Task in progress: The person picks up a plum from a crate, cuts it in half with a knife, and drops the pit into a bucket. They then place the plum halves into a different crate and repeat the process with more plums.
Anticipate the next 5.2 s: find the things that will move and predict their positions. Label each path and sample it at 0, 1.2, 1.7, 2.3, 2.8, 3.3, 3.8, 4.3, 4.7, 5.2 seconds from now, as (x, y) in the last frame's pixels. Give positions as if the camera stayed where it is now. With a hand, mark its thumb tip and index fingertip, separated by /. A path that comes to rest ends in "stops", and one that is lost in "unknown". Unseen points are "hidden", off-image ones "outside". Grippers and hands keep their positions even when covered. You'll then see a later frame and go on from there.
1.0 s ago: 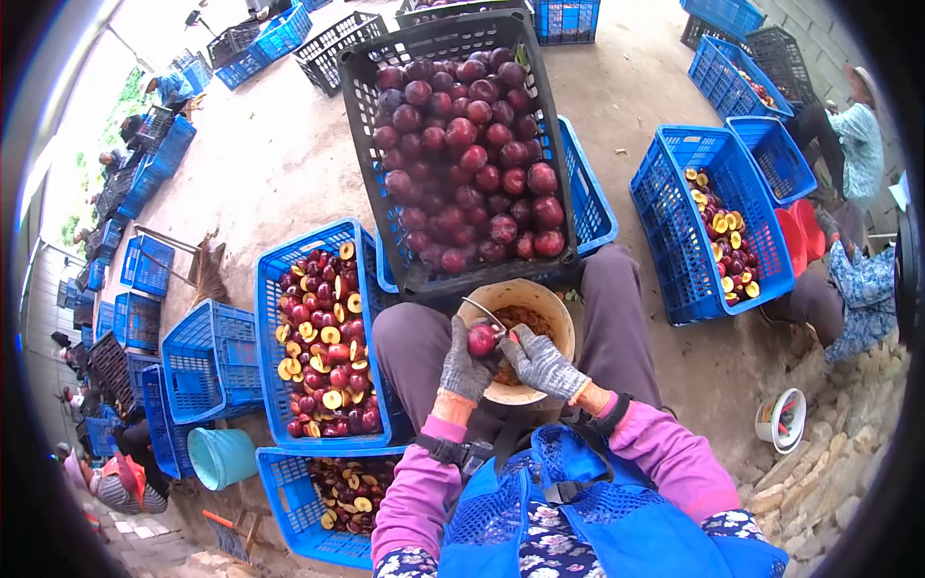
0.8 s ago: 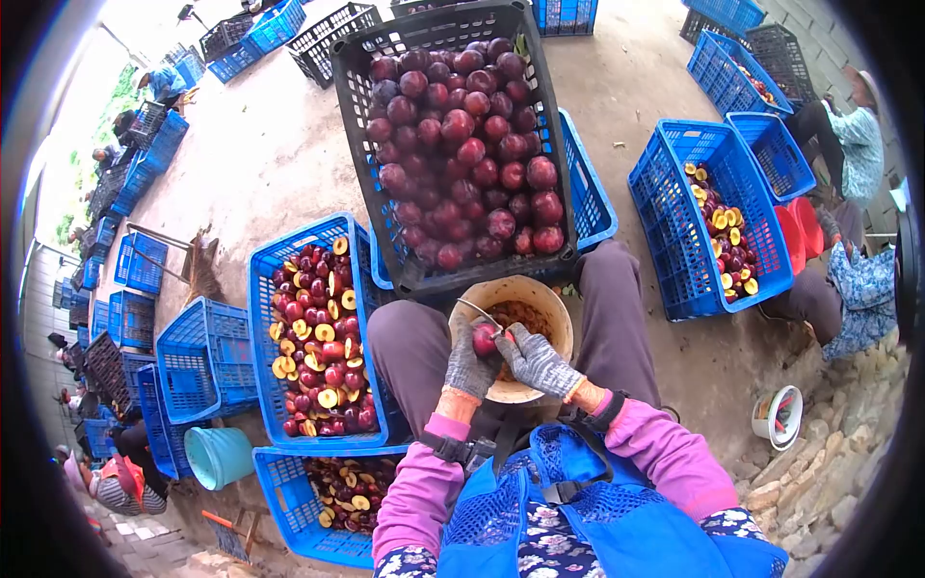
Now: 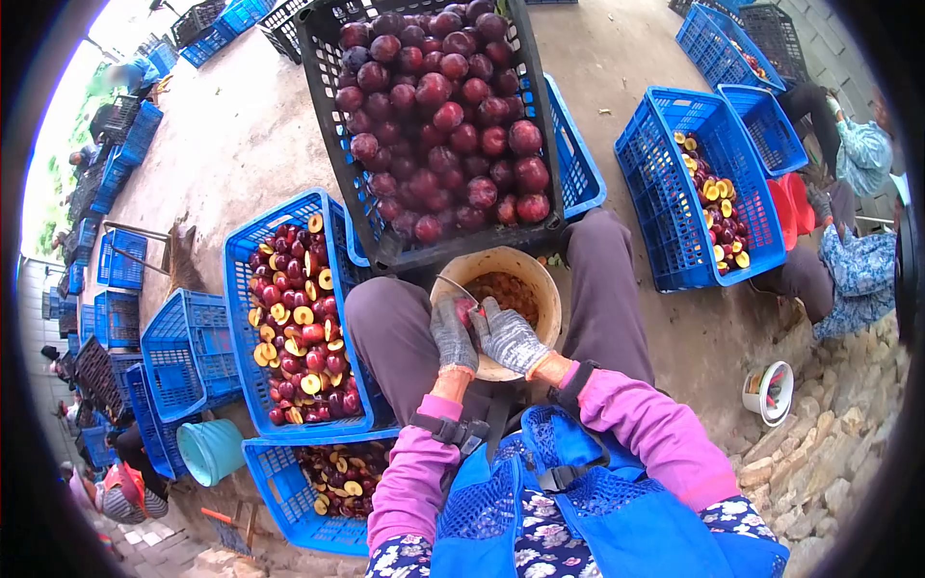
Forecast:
dark red plum: (465, 311) (463, 307) (470, 311) (481, 312) (475, 300) (477, 300) (455, 295) (463, 297) (469, 291) (467, 286)
small metal knife: (468, 295) (474, 291) (495, 302) (492, 311) (481, 296) (484, 299) (473, 302) stops
left hand: (441, 295)/(453, 294) (448, 294)/(451, 282) (444, 298)/(468, 288) (456, 298)/(481, 295) (455, 284)/(469, 272) (456, 282)/(472, 281) (456, 293)/(423, 275) (444, 288)/(449, 279) (452, 281)/(453, 265) (454, 275)/(454, 260)
right hand: (478, 321)/(484, 310) (480, 340)/(477, 329) (510, 338)/(513, 329) (503, 338)/(508, 327) (497, 323)/(496, 315) (495, 319)/(501, 311) (493, 326)/(501, 322) (486, 329)/(494, 310) (490, 322)/(498, 317) (479, 322)/(490, 305)

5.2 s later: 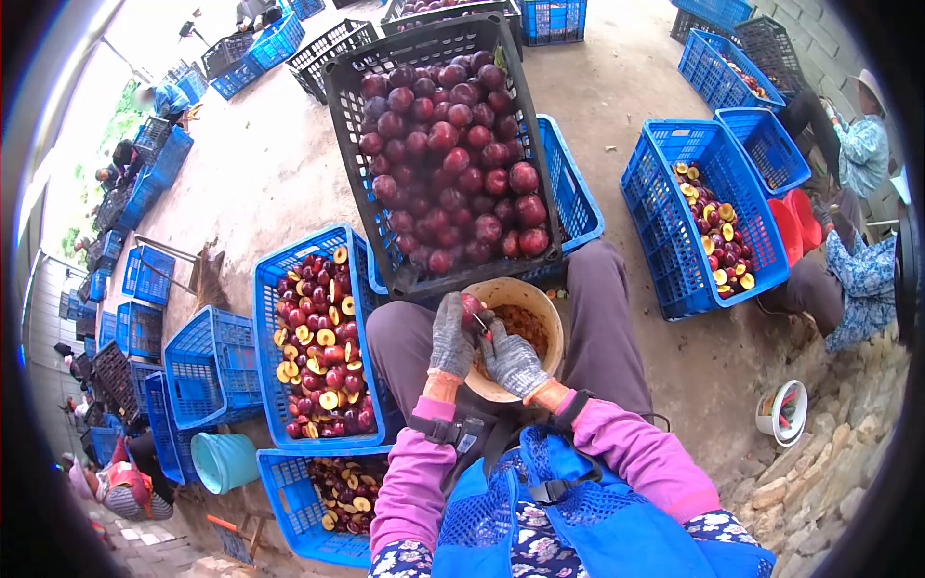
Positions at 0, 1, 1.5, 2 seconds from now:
dark red plum: (471, 309) (471, 293) (469, 301) (444, 316)
left hand: (459, 299)/(461, 288) (481, 289)/(452, 264) (480, 303)/(443, 260) (453, 323)/(442, 276)
right hand: (482, 342)/(492, 327) (487, 334)/(494, 315) (490, 341)/(494, 317) (500, 346)/(509, 342)

